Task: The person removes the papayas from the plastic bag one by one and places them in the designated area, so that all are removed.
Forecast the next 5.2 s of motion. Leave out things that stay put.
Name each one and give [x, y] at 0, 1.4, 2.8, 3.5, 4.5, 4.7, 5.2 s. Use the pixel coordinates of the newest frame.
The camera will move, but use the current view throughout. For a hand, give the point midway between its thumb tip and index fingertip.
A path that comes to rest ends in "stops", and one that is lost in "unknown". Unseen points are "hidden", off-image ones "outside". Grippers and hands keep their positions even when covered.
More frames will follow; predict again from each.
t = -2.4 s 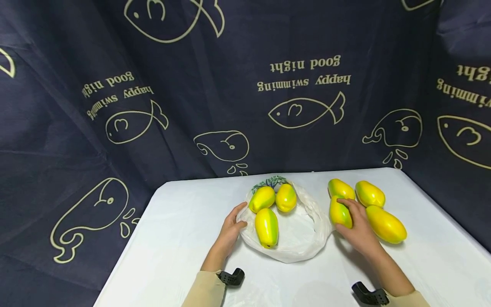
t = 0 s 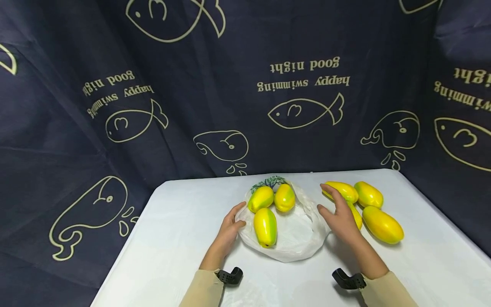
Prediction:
left hand: [245, 213] [246, 213] [253, 204] [272, 217] [274, 230] stops
right hand: [322, 195] [312, 203] stops

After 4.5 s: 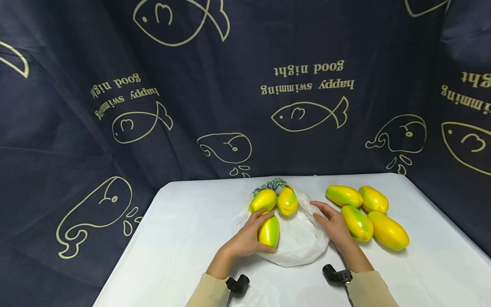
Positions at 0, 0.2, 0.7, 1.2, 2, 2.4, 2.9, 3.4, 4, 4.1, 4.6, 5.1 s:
yellow-green papaya: [269, 232] [269, 232] [270, 231] [264, 219] [241, 205] [230, 202] [220, 205] [213, 208] stops
left hand: [276, 233] [276, 233] [277, 231] [268, 220] [245, 206] [235, 202] [223, 204] [216, 208] [215, 208] [215, 207] [212, 204] [217, 194]

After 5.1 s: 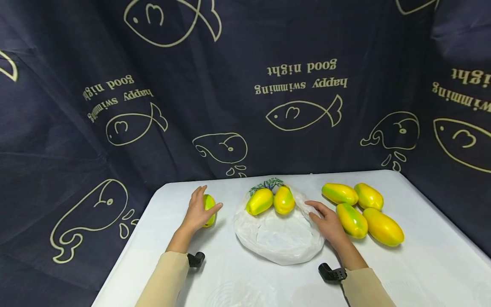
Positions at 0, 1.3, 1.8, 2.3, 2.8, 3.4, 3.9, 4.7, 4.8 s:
yellow-green papaya: [260, 201] [260, 201] [260, 202] [261, 202] [260, 202] [256, 199] [242, 191] [230, 196] [230, 197]
left hand: [213, 195] [254, 194] [258, 199] [258, 202] [257, 203] [253, 200] [239, 193] [228, 198] [228, 199]

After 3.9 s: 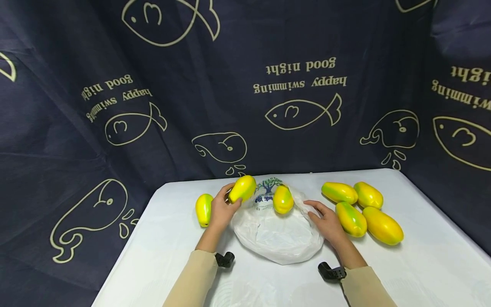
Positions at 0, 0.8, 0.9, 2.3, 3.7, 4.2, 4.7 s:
yellow-green papaya: [242, 190] [230, 196] [230, 197] [230, 202] stops
left hand: [239, 192] [227, 197] [227, 198] [227, 201] [252, 186] [271, 190] [282, 194]

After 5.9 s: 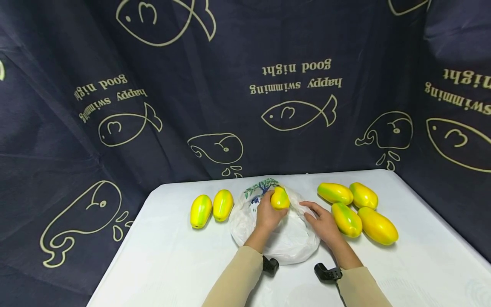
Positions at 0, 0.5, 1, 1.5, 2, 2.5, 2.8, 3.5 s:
yellow-green papaya: [280, 200] [280, 200] [278, 198] [266, 200] [251, 206] [228, 216] [216, 221] [208, 232]
left hand: [282, 201] [280, 202] [279, 200] [266, 204] [251, 210] [227, 221] [214, 227] [208, 238]

